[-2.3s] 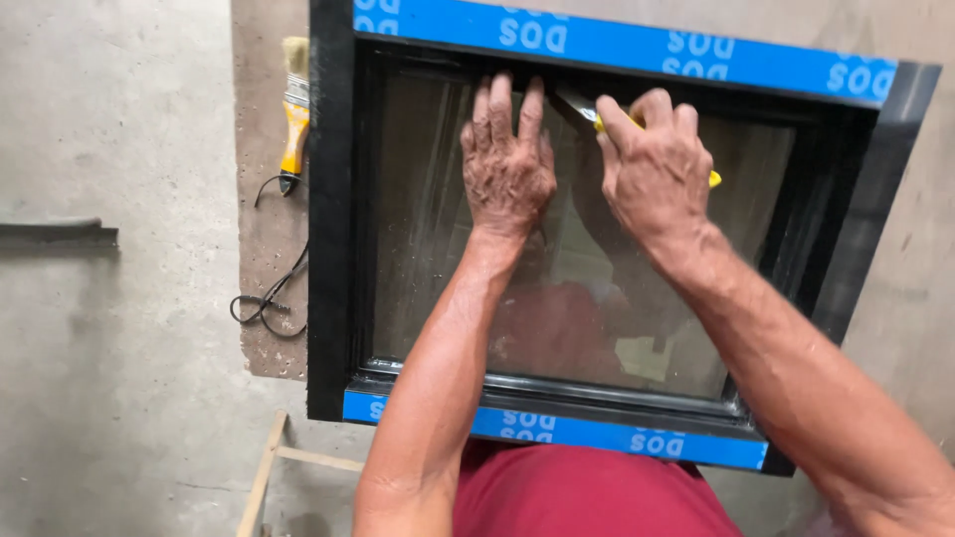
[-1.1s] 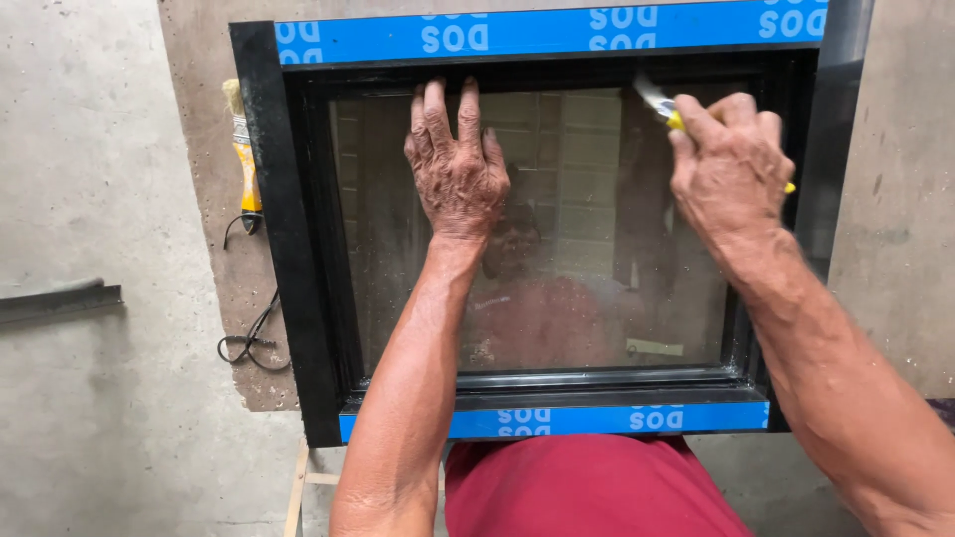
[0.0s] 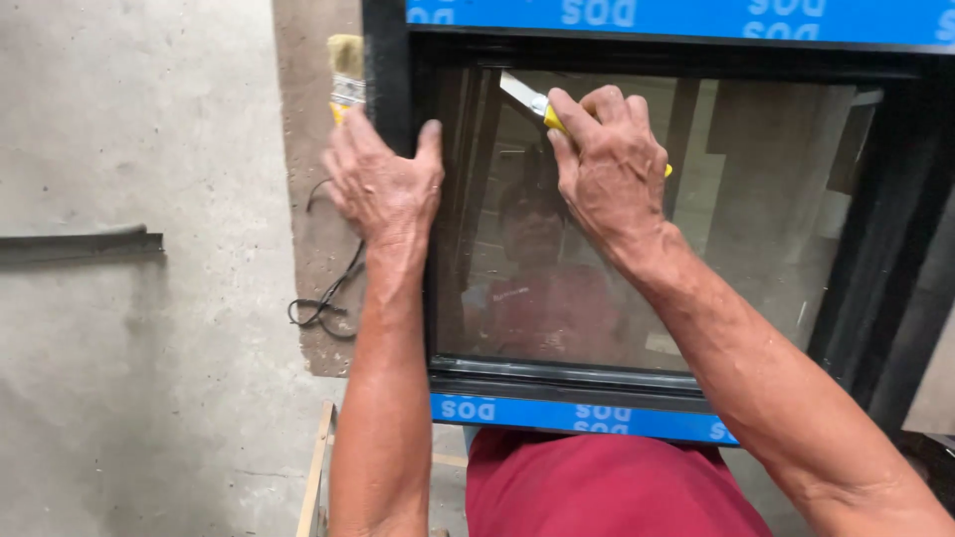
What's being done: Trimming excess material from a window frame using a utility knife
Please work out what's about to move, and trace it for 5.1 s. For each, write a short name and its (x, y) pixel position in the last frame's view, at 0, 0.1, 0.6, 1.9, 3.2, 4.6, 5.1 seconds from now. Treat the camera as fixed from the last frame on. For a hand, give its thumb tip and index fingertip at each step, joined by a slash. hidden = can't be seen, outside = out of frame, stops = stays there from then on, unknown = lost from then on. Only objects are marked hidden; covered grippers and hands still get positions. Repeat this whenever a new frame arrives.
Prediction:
yellow utility knife: (585, 127) (546, 112) (516, 96) (721, 130) (904, 162) hidden outside
left hand: (432, 126)/(355, 111) (431, 125)/(364, 114) (429, 124)/(363, 109) (429, 121)/(362, 118) (427, 124)/(359, 121) (781, 152)/(816, 69) (775, 129)/(809, 76)
right hand: (556, 137)/(554, 100) (519, 122)/(515, 86) (487, 100)/(480, 70) (687, 124)/(690, 100) (868, 149)/(893, 118) unknown

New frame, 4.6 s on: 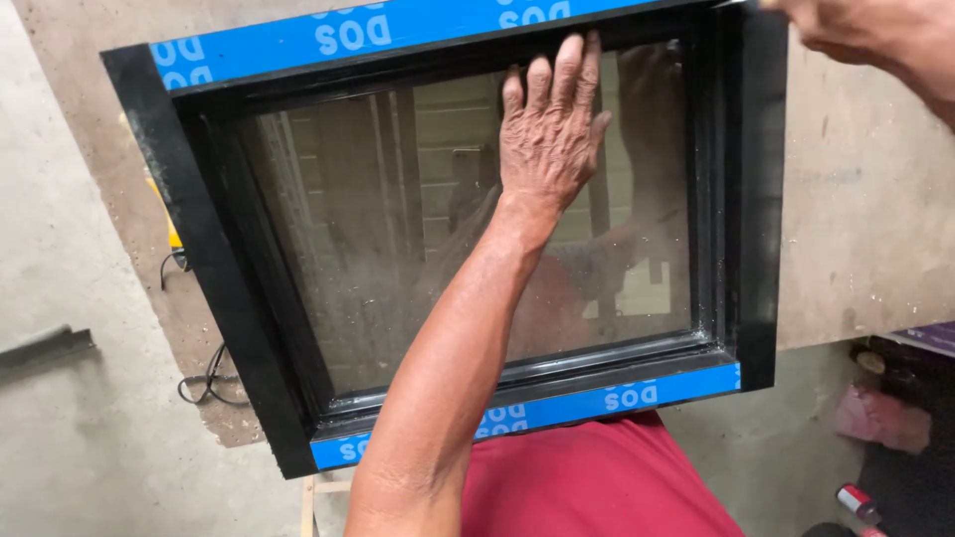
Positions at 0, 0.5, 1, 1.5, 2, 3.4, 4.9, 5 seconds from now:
yellow utility knife: hidden (834, 40) (778, 77) (768, 115) (770, 189) (758, 358) (747, 386) (755, 385)
left hand: (604, 118)/(591, 37) (588, 98)/(590, 44) (516, 69)/outside (497, 67)/outside (500, 69)/outside (498, 64)/outside (497, 65)/outside (499, 65)/outside

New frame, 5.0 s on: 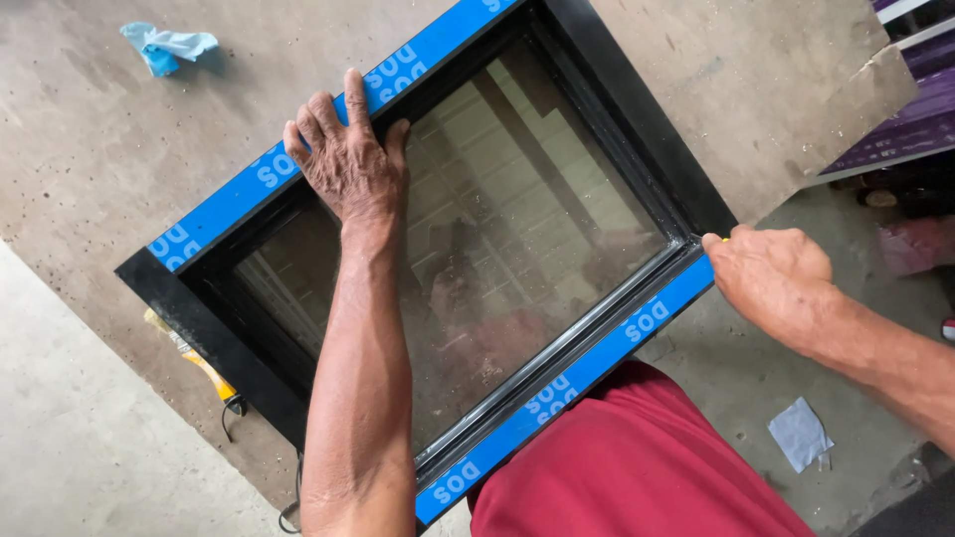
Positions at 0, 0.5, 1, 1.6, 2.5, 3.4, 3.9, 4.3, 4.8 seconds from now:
yellow utility knife: (742, 251) (611, 198) (547, 99) (553, 92) (555, 102) (574, 151) (595, 185) (609, 208) (593, 165)
left hand: (403, 125)/(353, 78) (603, 163)/(595, 152) (536, 47)/(537, 45) (538, 42)/(549, 49) (547, 37)/(556, 64) (573, 89)/(561, 113) (597, 123)/(586, 149) (613, 149)/(599, 173) (584, 103)/(590, 130)
right hand: (749, 269)/(733, 271) (611, 207)/(616, 166) (712, 196)/(736, 168) (704, 201)/(717, 181) stops

